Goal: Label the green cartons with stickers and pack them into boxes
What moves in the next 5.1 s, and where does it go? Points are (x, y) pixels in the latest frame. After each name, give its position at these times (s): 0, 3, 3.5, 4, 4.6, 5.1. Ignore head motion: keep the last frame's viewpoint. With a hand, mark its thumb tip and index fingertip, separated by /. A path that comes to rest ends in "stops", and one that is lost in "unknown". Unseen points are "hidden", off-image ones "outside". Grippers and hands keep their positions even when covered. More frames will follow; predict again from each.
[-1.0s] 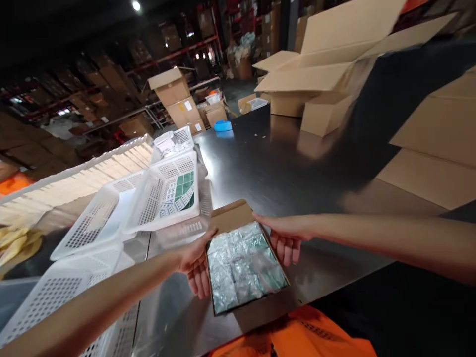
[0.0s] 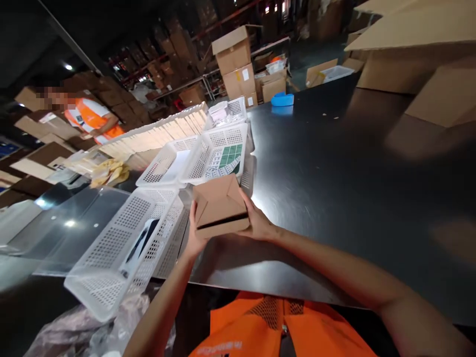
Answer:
small brown cardboard box: (220, 206) (269, 133) stops
small brown cardboard box: (445, 96) (452, 94) (438, 129) outside (271, 235) (240, 238)
right hand: (228, 230)/(234, 185) (442, 78)/outside (473, 124)/outside (366, 175)/(354, 160) (298, 244)/(294, 200) (287, 261)/(269, 210)

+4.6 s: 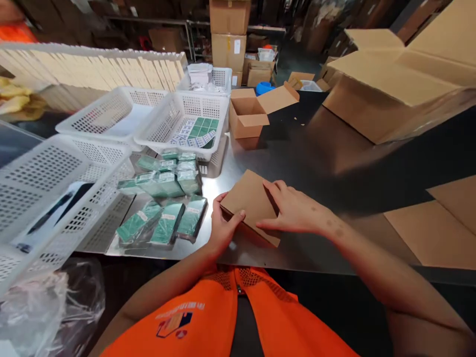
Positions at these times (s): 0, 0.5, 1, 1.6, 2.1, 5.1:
small brown cardboard box: (251, 206) (255, 212) (267, 213) (259, 214) (253, 212) (345, 140)
batch of wrapped green carton bundles: hidden hidden (259, 213) (236, 163) stops
left hand: (244, 209)/(228, 196) (234, 226)/(226, 199) (240, 221)/(227, 199) (245, 196)/(259, 175) (256, 206)/(271, 183) (210, 220)/(209, 210)
right hand: (255, 220)/(259, 183) (242, 234)/(236, 189) (308, 143)/(308, 137) (271, 195)/(276, 189) (275, 207)/(281, 207) (350, 141)/(365, 133)

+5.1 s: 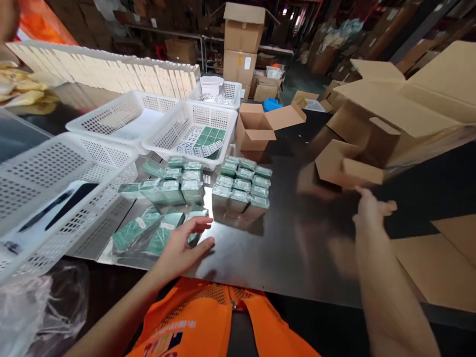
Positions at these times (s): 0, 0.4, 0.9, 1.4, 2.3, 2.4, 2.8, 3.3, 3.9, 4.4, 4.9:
bundle of flat green cartons: (256, 208) (253, 207) (254, 251) (291, 271) (251, 257) (257, 265) (256, 260) (252, 266) (301, 249) (297, 249) (297, 249)
bundle of flat green cartons: (237, 203) (237, 203) (237, 203) (237, 203) (237, 203) (237, 203) (237, 203) (237, 203) (237, 203) (236, 209) (235, 252)
clear plastic wrapper: hidden hidden hidden hidden hidden hidden hidden hidden (244, 286) (211, 272) (216, 259)
left hand: (211, 236)/(210, 224) (192, 248)/(195, 240) (250, 229)/(252, 232) (306, 270)/(297, 274) (265, 273)/(256, 251) (264, 280)/(261, 257) (262, 273)/(263, 254) (252, 270)/(256, 256) (243, 296)/(228, 287) (227, 279)/(228, 272) (233, 230)/(223, 215)
right hand: (355, 168)/(369, 161) (258, 211)/(257, 205) (266, 267)/(271, 246) (294, 299)/(310, 287) (282, 291)/(284, 257) (274, 273)/(273, 257) (273, 282)/(276, 242) (248, 271)/(256, 242) (307, 238)/(314, 237) (238, 215)/(235, 213) (228, 285)/(249, 240)

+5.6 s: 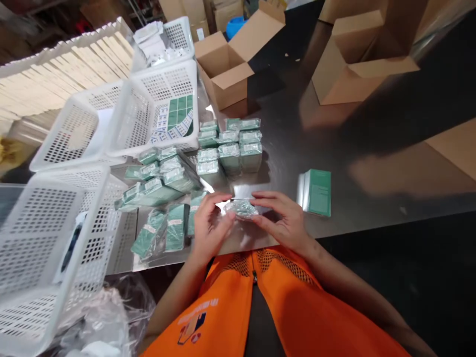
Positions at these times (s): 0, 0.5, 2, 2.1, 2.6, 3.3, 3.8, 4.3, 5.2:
bundle of flat green cartons: (317, 192) (317, 192) (317, 192) (320, 189) (339, 198) (342, 199) stops
bundle of flat green cartons: (242, 209) (242, 222) (301, 186) (302, 187) (317, 200) stops
bundle of flat green cartons: (251, 157) (251, 157) (251, 157) (251, 157) (251, 157) (256, 173) (248, 206) (239, 206) (269, 210)
clear plastic wrapper: hidden hidden (253, 246) (260, 257) (255, 279) (215, 252) hidden hidden hidden
left hand: (234, 212)/(233, 199) (239, 228)/(235, 231) (252, 256)/(244, 257) (257, 266)/(258, 264) (258, 293)/(266, 277) (225, 241)/(226, 241) (247, 213)/(240, 197) (249, 222)/(237, 197) (253, 232)/(250, 244)
right hand: (252, 215)/(247, 202) (251, 227)/(253, 229) (307, 170)/(313, 156) (298, 198)/(305, 169) (315, 223)/(310, 208) (265, 180)/(263, 173) (254, 228)/(257, 196) (248, 212)/(240, 198) (273, 185)/(267, 178)

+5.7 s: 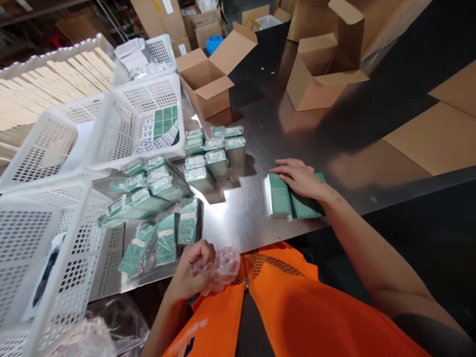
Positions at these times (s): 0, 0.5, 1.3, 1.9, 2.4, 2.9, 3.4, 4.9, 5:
bundle of flat green cartons: (190, 221) (190, 220) (226, 220) (234, 222) (236, 218) (237, 226) (267, 203) stops
bundle of flat green cartons: (167, 239) (167, 239) (167, 239) (167, 239) (167, 239) (167, 239) (167, 239) (193, 220) (197, 219)
clear plastic wrapper: (221, 268) (213, 252) (202, 229) hidden hidden hidden hidden hidden hidden
left hand: (218, 266)/(207, 272) (197, 246)/(194, 231) (212, 227)/(201, 204) (230, 231)/(225, 214) (228, 226)/(227, 214) (229, 232)/(234, 218) (217, 246)/(212, 259) (193, 227)/(183, 213) (198, 224)/(189, 213)
right hand: (276, 174)/(268, 173) (260, 196)/(258, 178) (233, 227)/(221, 212) (232, 233)/(230, 213) (236, 230)/(239, 210) (234, 244)/(236, 211) (260, 184)/(260, 179) (203, 215)/(192, 205) (207, 221)/(197, 208)

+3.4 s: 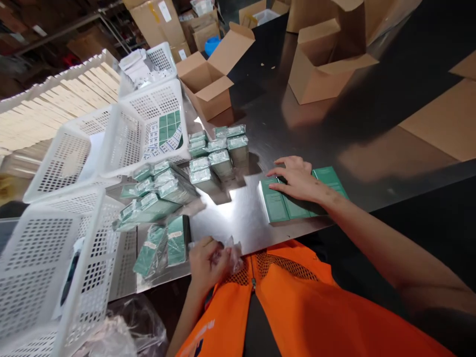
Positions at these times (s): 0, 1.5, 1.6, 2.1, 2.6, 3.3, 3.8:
bundle of flat green cartons: (177, 240) (200, 220) (204, 219) (209, 231) (212, 226) (214, 221) (256, 202)
clear plastic wrapper: (229, 258) hidden hidden (171, 233) (171, 233) hidden hidden
left hand: (226, 245)/(221, 259) (200, 227)/(190, 213) (205, 224)/(195, 214) (203, 243)/(210, 243) (204, 236)/(202, 237) (214, 238)/(216, 239) (213, 251)/(212, 264)
right hand: (266, 182)/(266, 176) (209, 215)/(198, 205) (213, 220)/(202, 209) (224, 233)/(216, 243) (218, 233)/(224, 227) (220, 228)/(225, 204) (249, 197)/(251, 170)

